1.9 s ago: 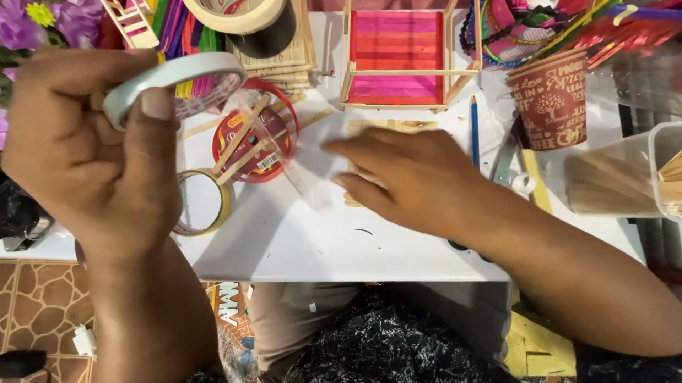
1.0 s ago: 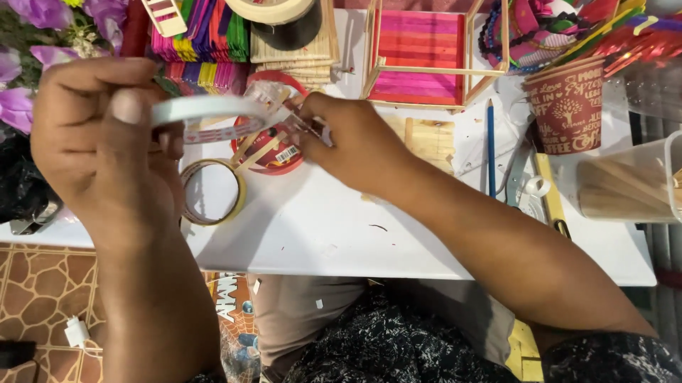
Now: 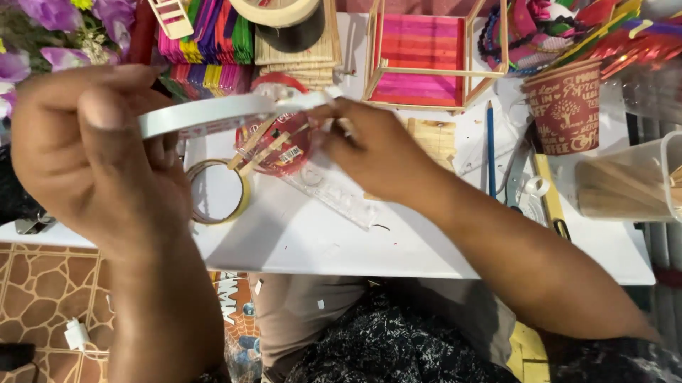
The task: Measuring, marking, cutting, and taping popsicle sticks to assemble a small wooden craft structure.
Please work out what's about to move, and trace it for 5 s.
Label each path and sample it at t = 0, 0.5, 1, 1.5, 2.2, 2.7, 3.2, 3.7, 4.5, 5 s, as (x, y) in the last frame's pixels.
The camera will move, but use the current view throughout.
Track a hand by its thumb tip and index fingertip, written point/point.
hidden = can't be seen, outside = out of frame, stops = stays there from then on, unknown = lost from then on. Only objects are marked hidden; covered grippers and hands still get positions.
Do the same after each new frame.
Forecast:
white double-sided tape roll: (205, 117) (439, 129) (450, 166) (446, 171) (436, 175) (435, 201) (441, 204) (442, 204) stops
wooden popsicle stick: (345, 127) (578, 106) (520, 172) (539, 138) (500, 128) (515, 148) (450, 187) (440, 180) stops
left hand: (102, 105)/(133, 95) (454, 224)/(447, 189) (430, 123)/(454, 115) (443, 147)/(444, 141) (436, 133)/(453, 106) (446, 143)/(462, 128) (452, 151)/(467, 133) (456, 150)/(468, 131) (455, 151)/(466, 129) (455, 153)/(468, 136)
right hand: (317, 140)/(307, 124) (499, 107)/(473, 125) (459, 174)/(462, 189) (550, 133)/(480, 142) (506, 141)/(481, 114) (562, 108)/(565, 84) (493, 150)/(486, 135) (485, 147)/(490, 127) (479, 147)/(486, 120) (479, 149)/(481, 123)

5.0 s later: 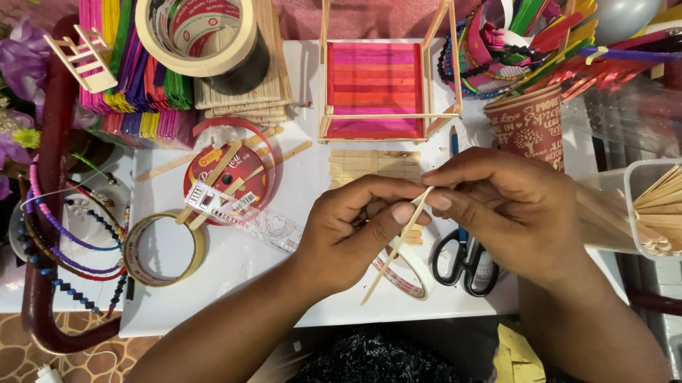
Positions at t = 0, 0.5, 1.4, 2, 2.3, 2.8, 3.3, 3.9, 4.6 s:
white double-sided tape roll: (401, 268) (393, 279) (370, 279) (370, 277) (369, 278) (376, 277) (391, 282) (395, 283) (381, 239)
wooden popsicle stick: (396, 247) (402, 264) (497, 187) (481, 180) (480, 178) (481, 176) (484, 161) (494, 176) (501, 214)
left hand: (407, 215)/(420, 194) (408, 233)/(413, 221) (390, 211)/(392, 216) (392, 210)/(394, 216) (392, 209)/(394, 214) (405, 221)/(409, 219) (408, 223)/(407, 224) (414, 229)/(416, 235) (391, 219)/(393, 220)
right hand: (434, 206)/(433, 178) (467, 220)/(463, 213) (582, 149)/(577, 142) (566, 137)/(569, 135) (561, 134)/(566, 136) (551, 134)/(558, 142) (435, 217)/(409, 172) (540, 148)/(503, 135) (586, 229)/(545, 202)

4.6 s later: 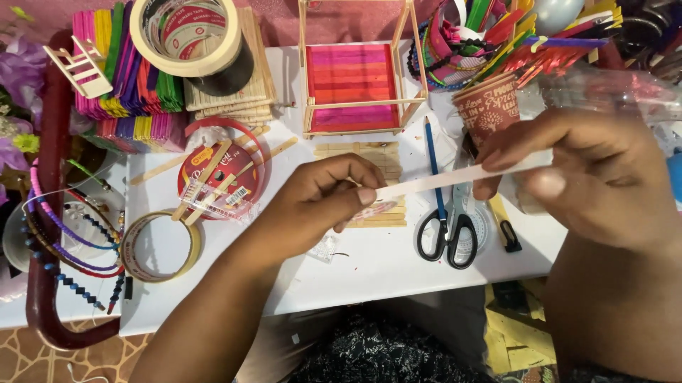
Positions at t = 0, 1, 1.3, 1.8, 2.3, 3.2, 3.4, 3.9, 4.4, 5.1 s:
white double-sided tape roll: (364, 207) (360, 213) (358, 210) (337, 206) (209, 157) (216, 189) stops
wooden popsicle stick: (465, 176) (410, 208) (393, 203) hidden hidden (374, 163) (353, 151) (340, 154) (335, 155) (296, 119)
left hand: (373, 194)/(375, 195) (377, 216)/(383, 214) (374, 210)/(376, 209) (357, 201)/(356, 202) (221, 135)/(223, 130) (352, 212)/(333, 151) (372, 171)/(361, 142) (340, 149)/(345, 158) (354, 164)/(361, 152) (314, 149)/(322, 122)
right hand: (530, 175)/(499, 159) (400, 220)/(395, 214) (394, 214)/(399, 204) (375, 209)/(374, 202) (398, 202)/(387, 196) (446, 156)/(459, 147) (418, 171)/(432, 166) (408, 177)/(417, 174) (385, 190)/(393, 187) (552, 130)/(522, 134)

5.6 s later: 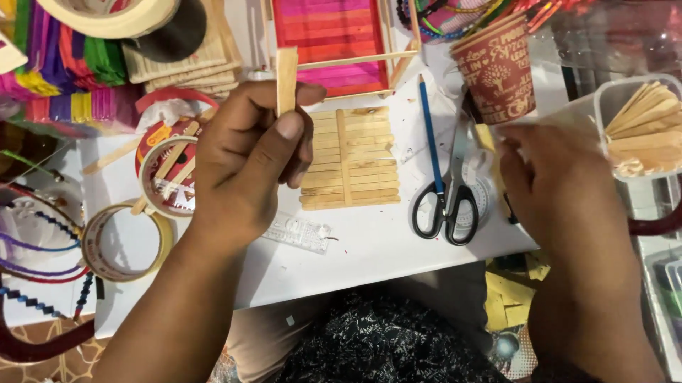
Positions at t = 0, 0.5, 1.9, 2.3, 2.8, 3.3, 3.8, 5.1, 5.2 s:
wooden popsicle stick: (287, 96) (300, 114) (298, 119) (324, 133) (345, 143) (354, 146) (360, 135) stops
yellow utility knife: (489, 149) (500, 169) (522, 198) (462, 156) (401, 127) (399, 151) (399, 150) (388, 153) (388, 153)
left hand: (292, 117)/(313, 97) (291, 116)/(333, 103) (293, 116)/(316, 72) (309, 122)/(326, 93) (331, 132)/(333, 87) (341, 139)/(340, 103) (350, 144)/(346, 108) (355, 145)/(348, 116) (356, 145)/(349, 115)
right hand: (506, 147)/(498, 129) (494, 188)/(517, 158) (524, 218)/(541, 195) (461, 166)/(454, 134) (408, 145)/(376, 93) (402, 164)/(375, 116) (396, 165)/(370, 117) (397, 161)/(363, 127) (398, 159)/(363, 126)

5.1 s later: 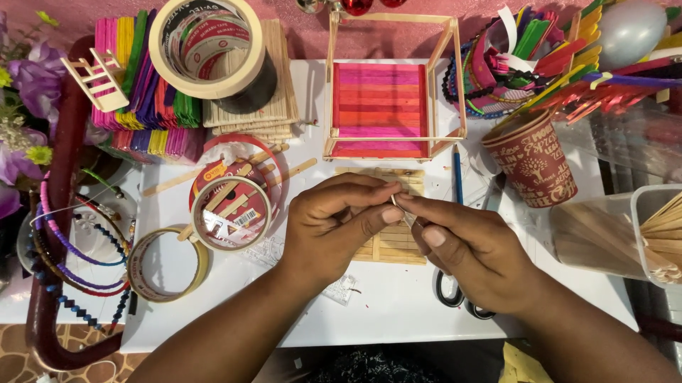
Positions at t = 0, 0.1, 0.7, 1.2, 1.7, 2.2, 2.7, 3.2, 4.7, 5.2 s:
wooden popsicle stick: (403, 211) (403, 212) (404, 213) (407, 212) (403, 210) (402, 210) (404, 215) (406, 218) (404, 210) (364, 187)
yellow utility knife: (424, 226) (424, 226) (429, 225) (430, 231) (451, 252) (454, 258) (456, 262) (454, 255) (455, 254) (488, 214)
left hand: (396, 216)/(394, 191) (396, 216)/(394, 191) (399, 217)/(398, 192) (401, 218)/(402, 193) (401, 218)/(403, 194) (403, 217)/(402, 195) (403, 218)/(404, 192) (405, 219)/(403, 194) (403, 215)/(404, 191) (362, 185)/(356, 173)
right hand: (433, 236)/(404, 198) (434, 235)/(404, 198) (440, 232)/(407, 199) (440, 240)/(409, 205) (443, 240)/(407, 206) (446, 236)/(408, 206) (445, 238)/(409, 204) (444, 236)/(414, 204) (446, 232)/(412, 202) (449, 216)/(452, 190)

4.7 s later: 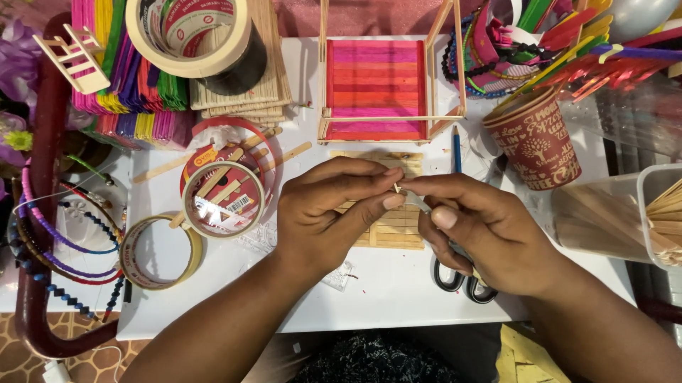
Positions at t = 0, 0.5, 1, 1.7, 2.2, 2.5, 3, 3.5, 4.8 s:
wooden popsicle stick: (397, 194) (355, 171) (351, 163) (419, 223) (400, 208) (402, 203) (406, 208) (412, 206) (394, 133)
yellow utility knife: (450, 239) (486, 197) (556, 171) (482, 219) (452, 203) (436, 195) (441, 201) (446, 207) (420, 141)
left hand: (397, 199)/(397, 174) (352, 168)/(346, 156) (345, 170)/(338, 164) (425, 228)/(419, 220) (399, 202)/(391, 163) (394, 198)/(391, 168) (388, 198)/(381, 181) (394, 195)/(402, 166) (383, 131)/(405, 98)
right hand: (441, 216)/(406, 186) (444, 200)/(448, 173) (519, 171)/(510, 164) (437, 217)/(436, 213) (449, 216)/(438, 146) (446, 215)/(430, 165) (440, 216)/(417, 167) (420, 215)/(419, 206) (434, 164)/(416, 114)

